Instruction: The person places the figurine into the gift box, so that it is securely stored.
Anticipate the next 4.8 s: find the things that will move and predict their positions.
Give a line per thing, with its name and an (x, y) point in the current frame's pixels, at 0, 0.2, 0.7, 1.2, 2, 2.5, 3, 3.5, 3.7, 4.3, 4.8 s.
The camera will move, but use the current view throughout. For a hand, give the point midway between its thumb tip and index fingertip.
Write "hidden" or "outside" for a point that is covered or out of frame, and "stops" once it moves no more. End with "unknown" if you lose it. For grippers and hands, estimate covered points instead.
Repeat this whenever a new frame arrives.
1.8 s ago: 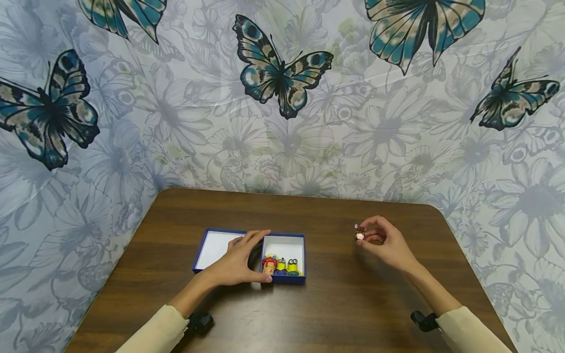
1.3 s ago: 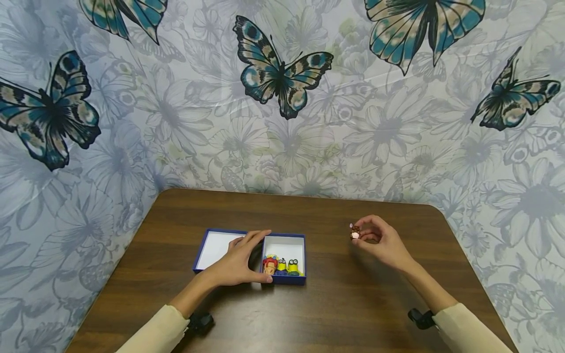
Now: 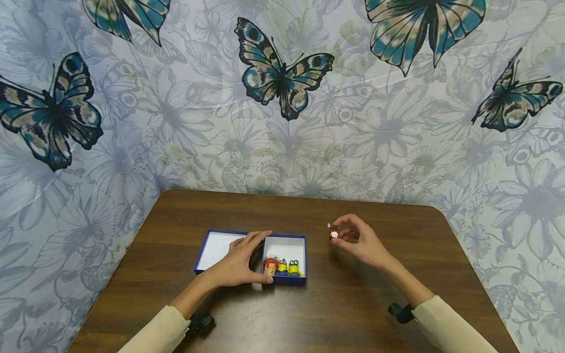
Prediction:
small brown figurine: (334, 231) (331, 232) (326, 231) (314, 233) (310, 234) (304, 236) (300, 238) (297, 239) (296, 239) (294, 241) (291, 246)
right hand: (327, 233) (324, 232) (319, 232) (307, 234) (301, 236) (295, 238) (292, 240) (289, 240) (288, 240) (285, 241) (282, 248)

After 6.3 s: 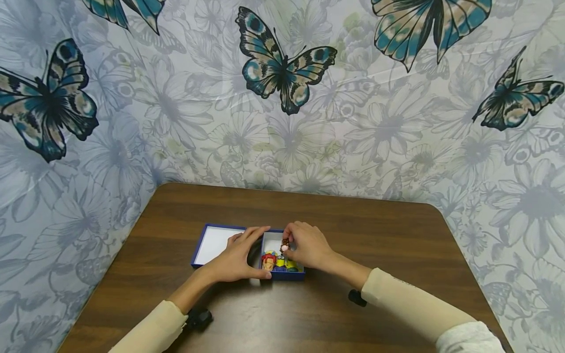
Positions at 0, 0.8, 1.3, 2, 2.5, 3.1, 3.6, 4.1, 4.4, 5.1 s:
left hand: (264, 249) (264, 250) (263, 248) (244, 252) (224, 250) (211, 247) (206, 247) stops
right hand: (278, 246) (281, 241) (292, 237) (311, 243) (323, 253) (302, 255) (273, 249) (250, 251) (237, 249) (226, 248)

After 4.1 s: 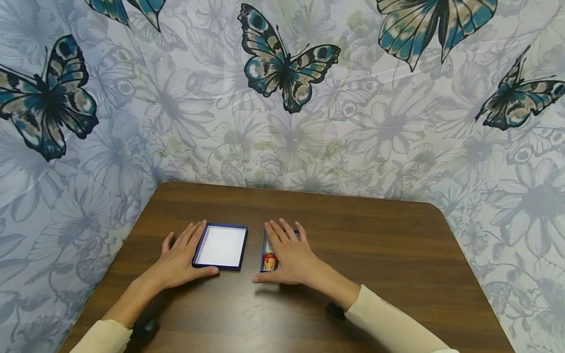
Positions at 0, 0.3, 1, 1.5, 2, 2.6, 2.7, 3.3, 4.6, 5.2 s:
blue gift box lid: (221, 246) (221, 246) (219, 246) (219, 247) (219, 241) (253, 243) (259, 244) (288, 242) (293, 228) (295, 218)
left hand: (204, 245) (204, 245) (204, 245) (203, 247) (201, 243) (225, 247) (229, 247) (256, 244) (261, 226) (260, 223)
right hand: (252, 250) (239, 248) (228, 247) (228, 247) (230, 241) (263, 242) (270, 242) (299, 242) (302, 227) (301, 225)

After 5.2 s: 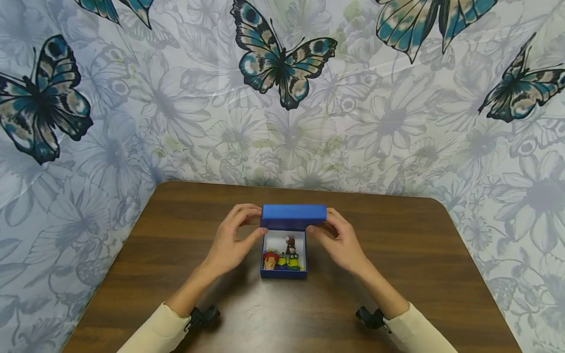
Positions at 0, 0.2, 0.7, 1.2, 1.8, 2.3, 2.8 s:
blue gift box lid: (294, 217) (293, 214) (294, 213) (286, 217) (275, 230) (280, 230) (285, 238)
left hand: (258, 222) (260, 220) (260, 215) (254, 222) (245, 233) (253, 232) (259, 240)
right hand: (300, 224) (301, 221) (312, 208) (302, 218) (290, 235) (293, 234) (294, 241)

